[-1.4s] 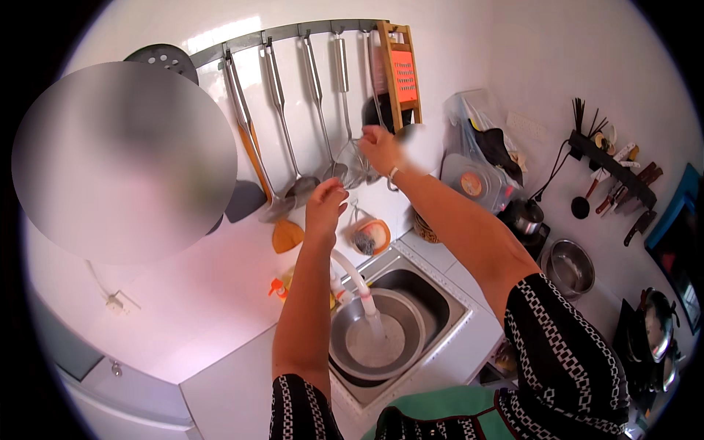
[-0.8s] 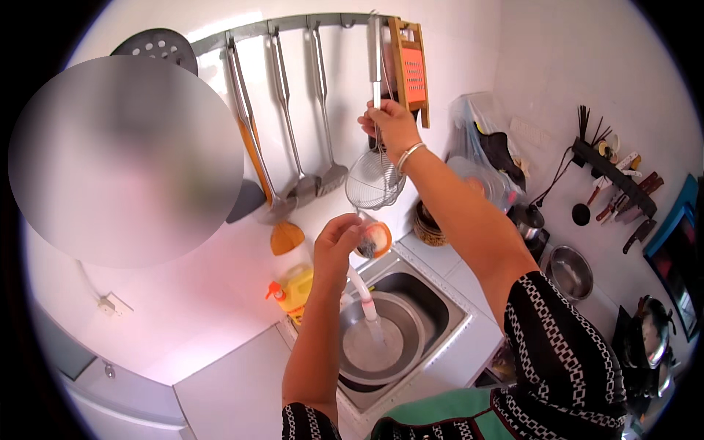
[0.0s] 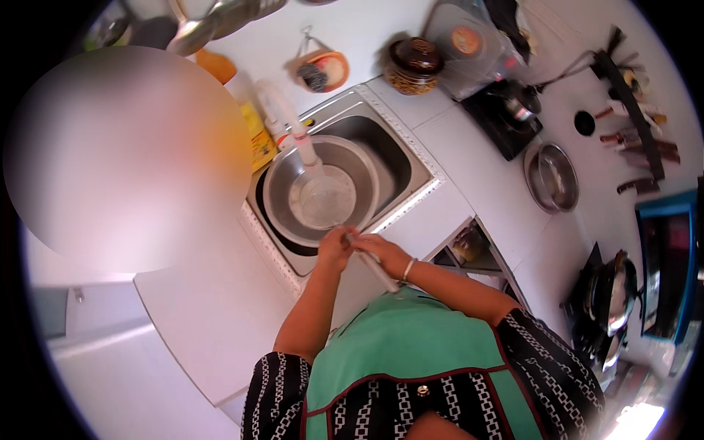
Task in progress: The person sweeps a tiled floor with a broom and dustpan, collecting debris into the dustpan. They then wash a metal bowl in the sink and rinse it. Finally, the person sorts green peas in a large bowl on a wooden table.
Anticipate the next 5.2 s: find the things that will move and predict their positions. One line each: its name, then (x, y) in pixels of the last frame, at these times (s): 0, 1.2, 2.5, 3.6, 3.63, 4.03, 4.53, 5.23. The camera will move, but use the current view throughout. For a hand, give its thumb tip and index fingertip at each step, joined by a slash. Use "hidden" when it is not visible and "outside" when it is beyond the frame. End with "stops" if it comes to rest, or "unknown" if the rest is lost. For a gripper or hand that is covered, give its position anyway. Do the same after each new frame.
wire mesh skimmer: (329, 206) (490, 364) hidden hidden hidden hidden hidden hidden
left hand: (342, 230)/(347, 228) (540, 342)/(538, 352) (564, 411)/(563, 414) (574, 412)/(571, 412) stops
right hand: (368, 259)/(355, 248) (529, 356)/(539, 348) outside outside outside outside outside (575, 426)/(574, 425)

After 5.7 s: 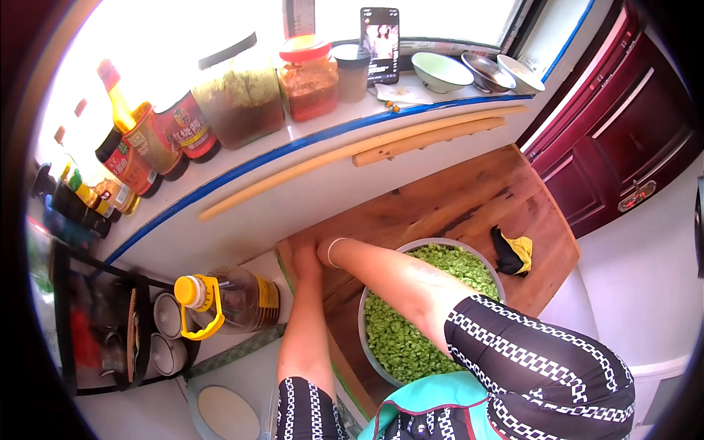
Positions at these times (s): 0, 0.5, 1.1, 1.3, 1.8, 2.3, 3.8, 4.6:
large metal bowl of chopped green beans: (427, 313) (427, 313) (427, 313) (427, 313) (427, 313) (427, 313) (423, 312) (440, 320)
left hand: (315, 244)/(314, 237) (405, 341)/(398, 331) (497, 363)/(491, 354) (498, 363)/(494, 355) (472, 368)/(468, 362) (423, 370)/(420, 363) (340, 329)/(337, 320) (459, 339)/(458, 330)
right hand: (328, 260)/(324, 254) (432, 350)/(423, 337) (508, 360)/(502, 354) (508, 361)/(501, 355) (508, 344)/(506, 339) (486, 317)/(480, 313) (466, 249)/(461, 247) (507, 266)/(503, 257)

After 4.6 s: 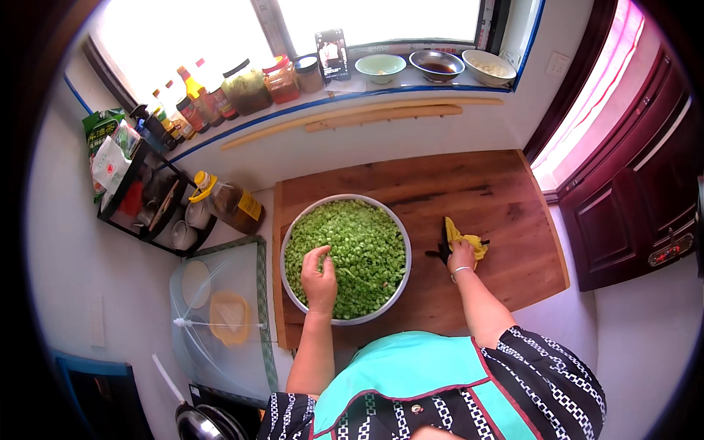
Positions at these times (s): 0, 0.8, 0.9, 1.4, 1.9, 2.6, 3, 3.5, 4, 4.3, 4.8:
yellow and black cloth: (461, 242) (338, 378) (348, 385) (464, 284) (496, 268) stops
left hand: (327, 258)/(327, 249) (346, 361)/(367, 358) (348, 370)/(371, 367) (421, 372)/(446, 357) (412, 391)/(421, 383) (353, 439)/(360, 434) outside/(368, 435) outside outside outside outside
right hand: (454, 253)/(452, 243) (356, 401)/(347, 389) (356, 411)/(351, 402) (477, 316)/(487, 302) (464, 391)/(452, 380) (417, 433)/(403, 427) (421, 421)/(406, 417) (448, 427)/(436, 428) outside outside (583, 439)/outside

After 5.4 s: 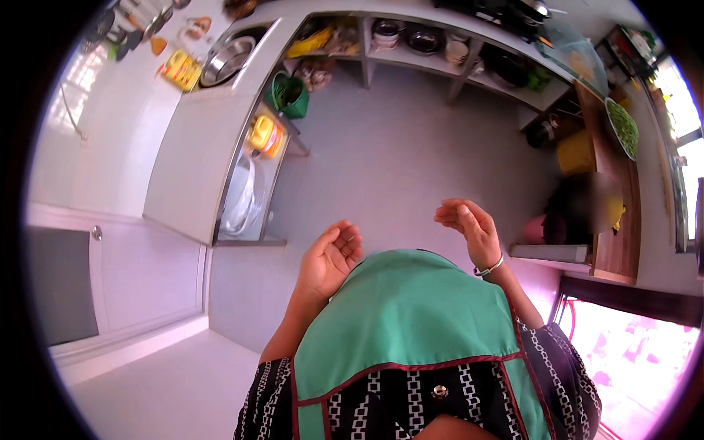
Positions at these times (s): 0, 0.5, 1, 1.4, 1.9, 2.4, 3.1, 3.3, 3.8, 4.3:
left hand: (328, 230)/(337, 221) (228, 219)/(232, 210) (258, 103)/(264, 97) (280, 58)/(286, 53) (299, 5)/(304, 3) outside outside stops
right hand: (461, 206)/(443, 205) (340, 180)/(335, 183) (351, 58)/(343, 67) (359, 26)/(352, 34) outside/(363, 6) (404, 0)/(399, 5) (481, 18)/(474, 20) (483, 17)/(477, 18) (477, 9)/(471, 11) (478, 10)/(471, 12)

